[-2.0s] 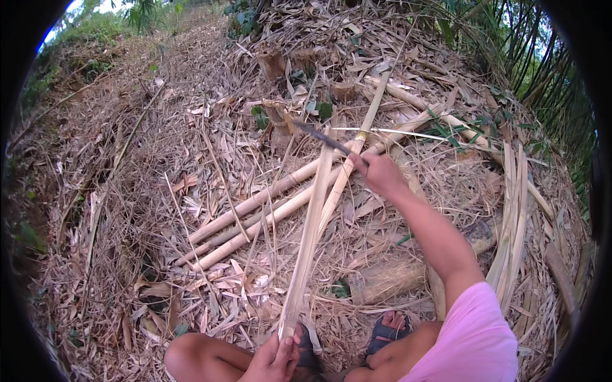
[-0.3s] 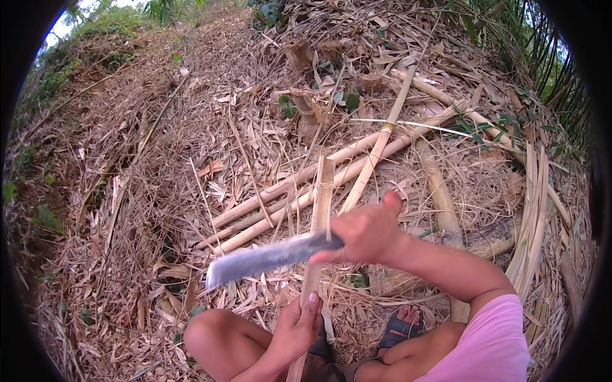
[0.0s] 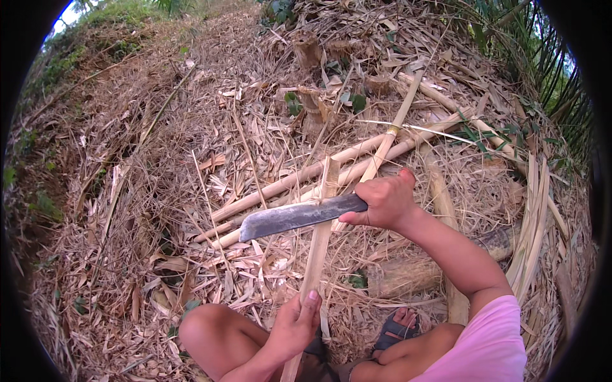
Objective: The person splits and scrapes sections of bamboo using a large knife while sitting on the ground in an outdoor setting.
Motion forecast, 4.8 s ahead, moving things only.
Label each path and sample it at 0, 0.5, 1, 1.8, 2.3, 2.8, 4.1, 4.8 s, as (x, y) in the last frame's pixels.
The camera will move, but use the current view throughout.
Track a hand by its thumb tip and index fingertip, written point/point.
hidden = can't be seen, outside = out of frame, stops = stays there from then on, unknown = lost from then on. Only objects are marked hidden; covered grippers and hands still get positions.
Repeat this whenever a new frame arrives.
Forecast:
large knife with reddish handle: (325, 209) (321, 234) (315, 234) (370, 146) (319, 236) (328, 200) (358, 215) (355, 225)
flat split bamboo strip: (311, 282) (305, 287) (300, 285) (305, 277) (300, 279) (302, 281) (309, 259) (249, 162)
left hand: (314, 292)/(318, 315) (308, 294)/(312, 314) (307, 292)/(310, 312) (301, 286)/(316, 299) (298, 286)/(312, 301) (302, 286)/(312, 299) (309, 271)/(316, 282) (257, 169)/(247, 169)
right hand: (339, 221)/(369, 202) (336, 235)/(364, 219) (326, 244)/(354, 229) (381, 176)/(381, 195) (331, 242)/(363, 220) (338, 222)/(364, 214) (364, 225)/(378, 225) (367, 237)/(372, 230)

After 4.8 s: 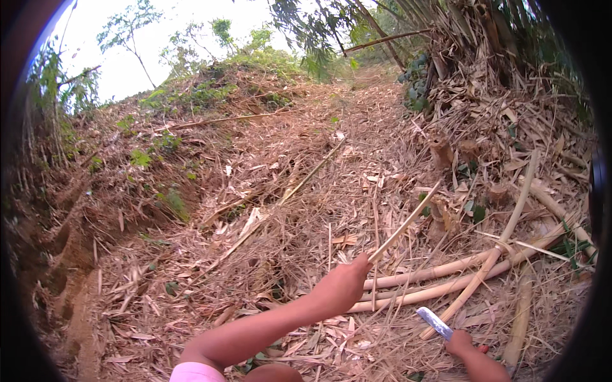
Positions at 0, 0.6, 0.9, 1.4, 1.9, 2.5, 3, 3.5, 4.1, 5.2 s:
flat split bamboo strip: (363, 265) (385, 299) (405, 291) (402, 328) (393, 289) (406, 308) (396, 289) (391, 301) (381, 288) (370, 254)
left hand: (367, 273)/(360, 270) (393, 294)/(394, 289) (416, 294)/(419, 291) (434, 322)/(438, 317) (410, 306)/(408, 292) (417, 301)/(422, 308) (403, 273)/(404, 279) (405, 271)/(409, 274) (391, 270)/(401, 271) (365, 250)/(379, 246)
right hand: (446, 344)/(454, 339) (419, 335)/(427, 336) (239, 324)/(228, 298) (450, 323)/(446, 292) (418, 359)/(425, 358) outside outside/(345, 373) outside/(339, 377) outside outside/(408, 359)

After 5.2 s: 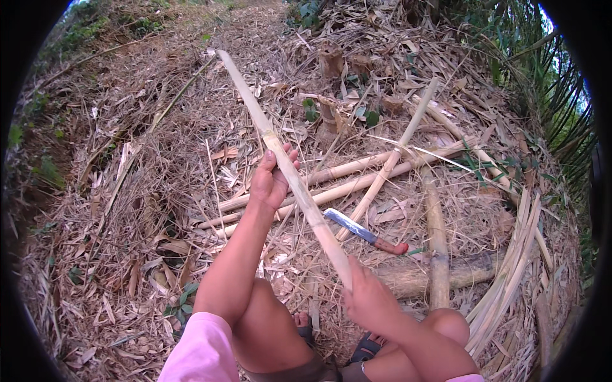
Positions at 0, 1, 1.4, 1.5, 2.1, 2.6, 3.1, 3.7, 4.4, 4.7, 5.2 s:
large knife with reddish handle: (363, 233) (367, 232) (368, 231) (356, 235) (373, 237) (404, 207) (345, 227) (327, 265) (325, 269) (334, 252) (326, 233)
flat split bamboo strip: (278, 151) (226, 255) (305, 219) (300, 221) (359, 193) (339, 192) (325, 236) (335, 270) (333, 267) (332, 260) (337, 253)
left hand: (268, 149)/(283, 145) (221, 262)/(209, 279) (310, 218)/(305, 239) (314, 219)/(307, 233) (368, 197)/(367, 208) (337, 187)/(348, 194) (323, 210)/(338, 226) (331, 235)/(345, 257) (325, 239)/(336, 255) (326, 236)/(340, 245) (328, 236)/(339, 250)
right hand: (342, 293)/(354, 260) (362, 181)/(384, 158) (380, 234)/(382, 228) (370, 238)/(373, 230) (388, 255)/(395, 245) (402, 217)/(408, 217) (380, 233)/(382, 221) (332, 285)/(378, 260) (330, 287)/(382, 257) (341, 264)/(385, 241) (336, 250)/(381, 235)

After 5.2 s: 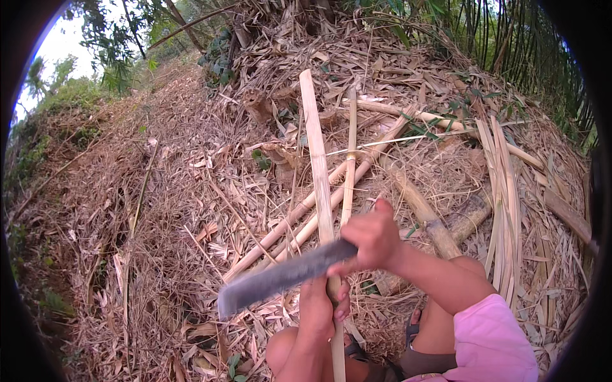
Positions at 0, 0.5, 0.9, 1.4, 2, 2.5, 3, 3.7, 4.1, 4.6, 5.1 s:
large knife with reddish handle: (316, 262) (328, 279) (332, 241) (368, 132) (424, 105) (338, 208) (319, 254) (363, 124) (332, 187) (358, 126) (418, 113)
flat split bamboo strip: (332, 272) (333, 272) (331, 273) (353, 275) (370, 270) (347, 257) (331, 267) (346, 277) (343, 280) (362, 284) (382, 276)
left hand: (318, 263)/(333, 269) (315, 265)/(341, 278) (318, 267)/(336, 266) (340, 271)/(354, 279) (360, 264)/(371, 273) (341, 248)/(352, 258) (325, 255)/(339, 270) (336, 271)/(352, 289) (336, 276)/(352, 290) (354, 278)/(370, 293) (377, 274)/(386, 288)
right hand: (330, 270)/(361, 240) (340, 285)/(367, 246) (340, 247)/(369, 214) (378, 147)/(399, 151) (428, 116)/(431, 150) (349, 216)/(380, 205) (329, 267)/(356, 231) (366, 141)/(387, 143) (346, 176)/(375, 167) (375, 129)/(392, 140) (416, 110)/(420, 138)

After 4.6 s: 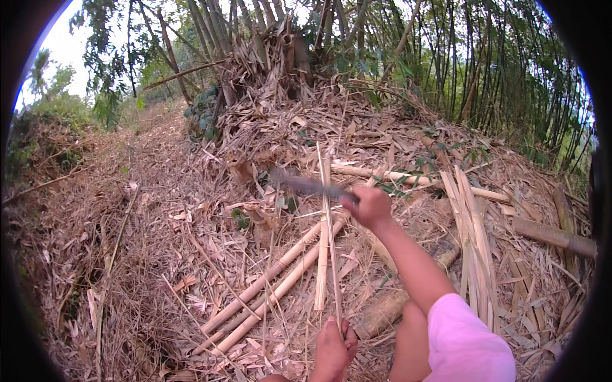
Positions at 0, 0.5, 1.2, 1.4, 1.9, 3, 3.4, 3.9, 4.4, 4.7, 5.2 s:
large knife with reddish handle: (330, 191) (381, 176) (345, 203) (319, 256) (310, 274) (303, 281) (309, 263) (341, 202) (323, 224) (337, 209) (359, 205)
flat split bamboo strip: (339, 323) (358, 316) (322, 296) (316, 295) (316, 301) (312, 313) (316, 314) (335, 315) (331, 316) (337, 314) (342, 315)
left hand: (332, 318)/(348, 330) (353, 315)/(362, 327) (323, 290)/(328, 300) (317, 289)/(322, 298) (311, 295)/(323, 302) (308, 314)/(317, 320) (312, 316)/(322, 323) (326, 315)/(335, 323) (330, 315)/(340, 323) (334, 316)/(343, 326) (335, 315)/(346, 327)
right hand: (344, 194)/(359, 201) (379, 173)/(384, 197) (353, 218)/(364, 239) (328, 264)/(351, 264) (319, 285)/(340, 272) (313, 280)/(334, 268) (323, 251)/(342, 248) (344, 213)/(354, 220) (340, 223)/(349, 221) (344, 218)/(356, 220) (349, 207)/(361, 215)

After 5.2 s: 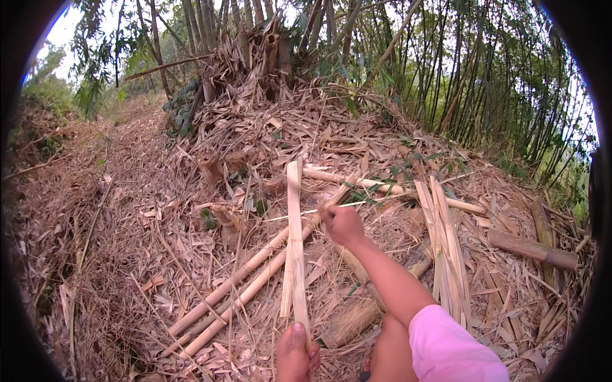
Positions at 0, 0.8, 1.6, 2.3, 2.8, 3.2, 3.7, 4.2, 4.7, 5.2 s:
large knife with reddish handle: (323, 212) (332, 187) (324, 214) (312, 229) (299, 239) (281, 253) (289, 250) (290, 235) (259, 319) (264, 319)
flat split bamboo strip: (302, 327) (316, 332) (281, 323) (292, 328) (275, 320) (276, 311) (285, 313) (277, 295) (268, 309) (269, 311)
left hand: (295, 327)/(306, 340) (304, 330)/(313, 341) (290, 312)/(292, 318) (276, 317)/(308, 328) (261, 308)/(290, 317) (269, 305)/(286, 316) (263, 305)/(300, 317) (268, 315)/(294, 328) (259, 324)/(281, 327) (269, 327)/(282, 333)
right hand: (312, 215)/(326, 223) (332, 194)/(344, 213) (309, 224)/(320, 239) (288, 252)/(307, 250) (284, 261)/(294, 271) (268, 286)/(290, 284) (272, 281)/(291, 278) (293, 252)/(307, 273) (270, 326)/(301, 314) (275, 328)/(300, 305)

